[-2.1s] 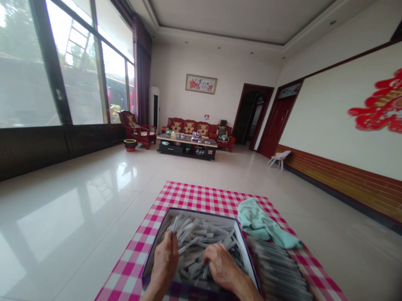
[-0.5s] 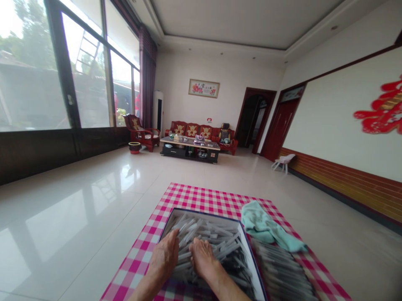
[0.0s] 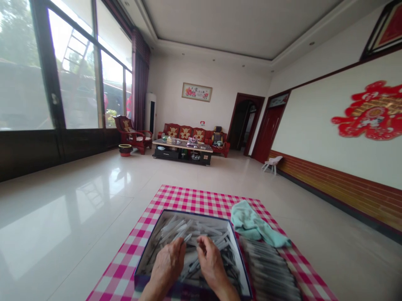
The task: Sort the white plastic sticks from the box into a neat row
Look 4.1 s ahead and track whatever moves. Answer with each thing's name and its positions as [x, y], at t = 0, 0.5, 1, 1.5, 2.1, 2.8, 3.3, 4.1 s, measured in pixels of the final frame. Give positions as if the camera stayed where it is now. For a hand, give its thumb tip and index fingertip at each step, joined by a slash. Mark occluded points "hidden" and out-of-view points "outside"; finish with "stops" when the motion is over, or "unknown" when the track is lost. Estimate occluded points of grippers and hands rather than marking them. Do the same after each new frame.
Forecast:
translucent white plastic stick: [186, 240] [191, 245] [194, 243] [203, 237] [204, 241] [205, 236] stops
left hand: [184, 243]/[185, 248] [187, 248]/[191, 247] [190, 247]/[193, 251] [197, 240]/[199, 243] [200, 242]/[200, 248] [198, 240]/[201, 245] [199, 240]/[203, 233] [199, 242]/[204, 227]
right hand: [200, 244]/[196, 242] [202, 244]/[197, 242] [203, 243]/[197, 239] [210, 234]/[206, 232] [210, 232]/[207, 243] [211, 234]/[206, 230] [205, 238]/[202, 231] [210, 234]/[206, 233]

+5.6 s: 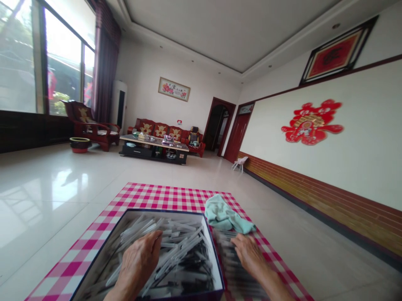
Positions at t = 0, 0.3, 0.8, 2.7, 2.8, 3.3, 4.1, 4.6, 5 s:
left hand: [158, 237]/[162, 234] [154, 236]/[157, 239] [150, 239]/[152, 245] [132, 245]/[136, 236] [135, 244]/[139, 235] [132, 244]/[137, 248] [154, 244]/[160, 243] [150, 241]/[155, 243] [149, 237]/[154, 235]
right hand: [239, 247]/[231, 247] [239, 248]/[231, 244] [175, 262]/[168, 267] [185, 247]/[178, 244] [182, 239]/[177, 235] [171, 246]/[168, 242] [174, 297]/[164, 268] [186, 265]/[181, 248] outside

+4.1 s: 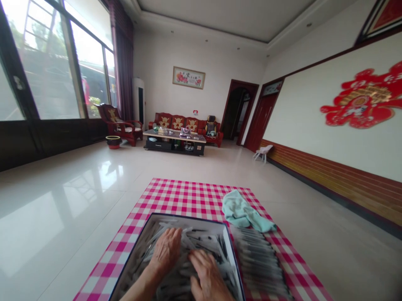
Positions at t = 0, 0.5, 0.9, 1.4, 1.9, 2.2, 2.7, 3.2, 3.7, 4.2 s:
translucent white plastic stick: hidden hidden hidden hidden hidden hidden [181, 232] [185, 232] [187, 231] [191, 232]
left hand: [177, 235]/[183, 235] [174, 232]/[178, 234] [173, 230]/[177, 228] [178, 230]/[180, 227] [179, 231]/[180, 229] [179, 231]/[182, 230] [181, 234]/[185, 230] [184, 236]/[188, 231] [184, 238]/[190, 233] [189, 241]/[192, 236]
right hand: [195, 279]/[187, 256] [204, 256]/[200, 242] [200, 293]/outside [200, 272]/[189, 274] [202, 261]/[194, 260] [204, 247]/[193, 246] [217, 244]/[213, 246] [222, 231]/[221, 235] [224, 232]/[223, 236] [198, 234]/[193, 233]

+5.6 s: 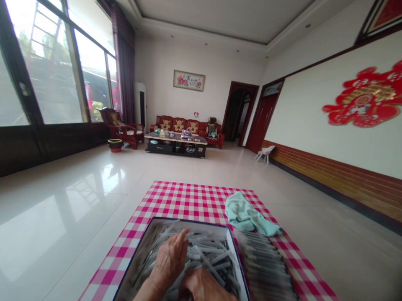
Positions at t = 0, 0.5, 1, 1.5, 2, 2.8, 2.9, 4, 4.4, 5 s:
translucent white plastic stick: [187, 237] [192, 259] [193, 258] [193, 260] [193, 261] [195, 258] stops
left hand: [185, 241]/[190, 232] [189, 264]/[193, 259] [188, 265]/[194, 259] [189, 265]/[195, 260] [191, 266]/[195, 264] [190, 262]/[198, 260] [190, 261]/[198, 257] [192, 263]/[198, 268] stops
right hand: [186, 295]/[181, 299] [199, 264]/[196, 262] [200, 259]/[196, 257] [197, 262]/[194, 260] [198, 264]/[194, 261] [202, 260]/[196, 257] [202, 261]/[195, 256] [201, 251]/[199, 265] [201, 254]/[200, 267] [202, 256]/[200, 265]

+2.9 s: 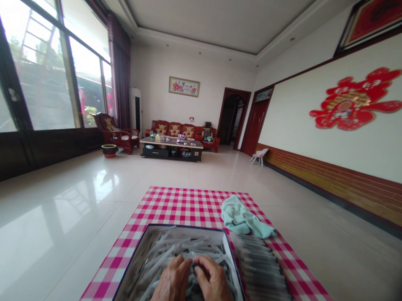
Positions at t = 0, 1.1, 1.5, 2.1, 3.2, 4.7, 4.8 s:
left hand: [186, 268]/[195, 263] [189, 270]/[194, 275] [186, 271]/[193, 276] [188, 271]/[193, 275] [187, 272]/[193, 276] [188, 273]/[193, 280] [189, 273]/[194, 279]
right hand: [199, 267]/[192, 263] [197, 257]/[196, 271] [198, 260]/[196, 273] stops

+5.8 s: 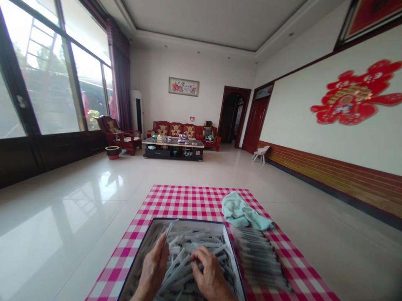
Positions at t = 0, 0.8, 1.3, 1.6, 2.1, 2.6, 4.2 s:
translucent white plastic stick: [167, 234] [166, 236] [166, 238] [164, 238] [163, 239] [177, 238] [179, 240]
left hand: [171, 243]/[170, 233] [164, 245]/[167, 238] [163, 245]/[166, 242] [163, 244]/[166, 243] [163, 243]/[165, 244] [173, 247]/[178, 238] [176, 242]/[180, 244]
right hand: [196, 263]/[191, 262] [206, 270]/[195, 274] [193, 260]/[184, 263] [187, 245]/[181, 245] [189, 244]/[184, 243] [189, 234]/[184, 232] [185, 235]/[182, 234]

